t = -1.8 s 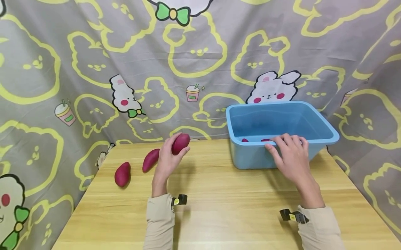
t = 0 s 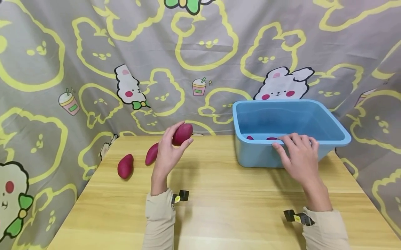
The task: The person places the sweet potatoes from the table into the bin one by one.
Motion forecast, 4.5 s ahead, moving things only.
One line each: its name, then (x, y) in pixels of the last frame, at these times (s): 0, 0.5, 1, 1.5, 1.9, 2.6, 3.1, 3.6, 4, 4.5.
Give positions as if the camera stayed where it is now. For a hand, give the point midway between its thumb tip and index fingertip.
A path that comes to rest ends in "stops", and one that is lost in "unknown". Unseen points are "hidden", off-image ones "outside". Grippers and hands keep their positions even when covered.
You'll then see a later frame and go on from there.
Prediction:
plump purple sweet potato: (182, 134) (186, 133) (193, 132) (199, 132) (205, 133) (219, 135) (222, 129) (235, 123) (243, 118) (253, 117)
left hand: (189, 131) (193, 131) (200, 129) (206, 129) (211, 131) (226, 132) (227, 127) (240, 121) (247, 116) (255, 116)

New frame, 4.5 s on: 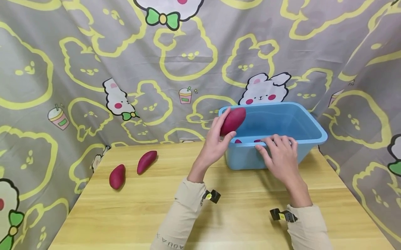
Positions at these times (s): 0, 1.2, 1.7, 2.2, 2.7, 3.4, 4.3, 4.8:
plump purple sweet potato: (232, 122) (240, 130) hidden hidden hidden hidden hidden hidden
left hand: (234, 120) (238, 130) (235, 132) (222, 142) (201, 140) (174, 139) (155, 147) (154, 152)

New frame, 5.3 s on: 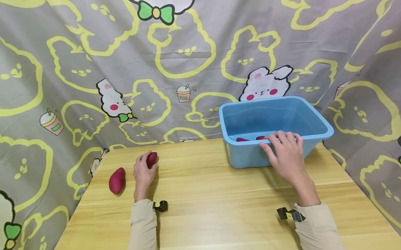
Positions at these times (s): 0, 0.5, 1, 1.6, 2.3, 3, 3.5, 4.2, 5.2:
long purple sweet potato: (150, 160) (150, 160) (150, 160) (149, 157) (148, 155) (147, 153) (147, 152) (148, 150) (155, 148)
left hand: (153, 159) (150, 160) (149, 159) (149, 157) (148, 154) (147, 152) (147, 151) (149, 148) (156, 147)

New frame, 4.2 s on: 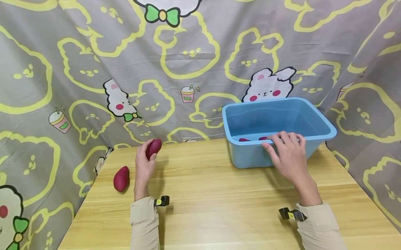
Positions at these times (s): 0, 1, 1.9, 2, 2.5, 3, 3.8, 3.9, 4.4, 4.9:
long purple sweet potato: (153, 149) (160, 147) (166, 147) (167, 146) (170, 147) (174, 146) (178, 147) (179, 147) (183, 147) (187, 147)
left hand: (153, 147) (160, 146) (167, 146) (168, 146) (171, 145) (174, 145) (180, 145) (180, 145) (185, 146) (188, 146)

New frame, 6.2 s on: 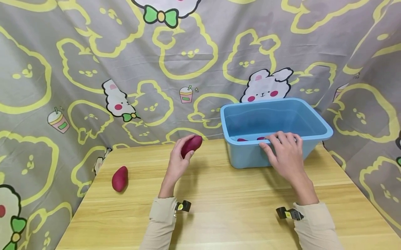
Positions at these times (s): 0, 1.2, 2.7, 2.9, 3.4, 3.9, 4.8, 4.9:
long purple sweet potato: (191, 146) (200, 142) (214, 135) (216, 134) (218, 132) (223, 129) (231, 127) (231, 127)
left hand: (194, 144) (202, 140) (218, 133) (220, 132) (222, 129) (228, 127) (235, 126) (236, 125)

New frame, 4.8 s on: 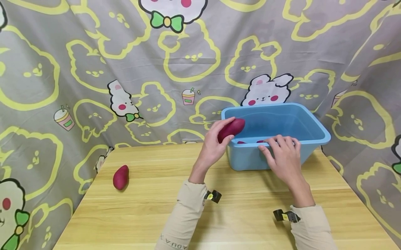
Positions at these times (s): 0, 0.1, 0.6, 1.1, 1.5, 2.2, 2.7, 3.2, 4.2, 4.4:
long purple sweet potato: (231, 129) (232, 129) (236, 128) (241, 133) (245, 135) (233, 141) stops
left hand: (236, 128) (236, 128) (237, 128) (240, 131) (244, 134) (234, 133) (222, 137) (206, 138) (173, 137) (165, 139)

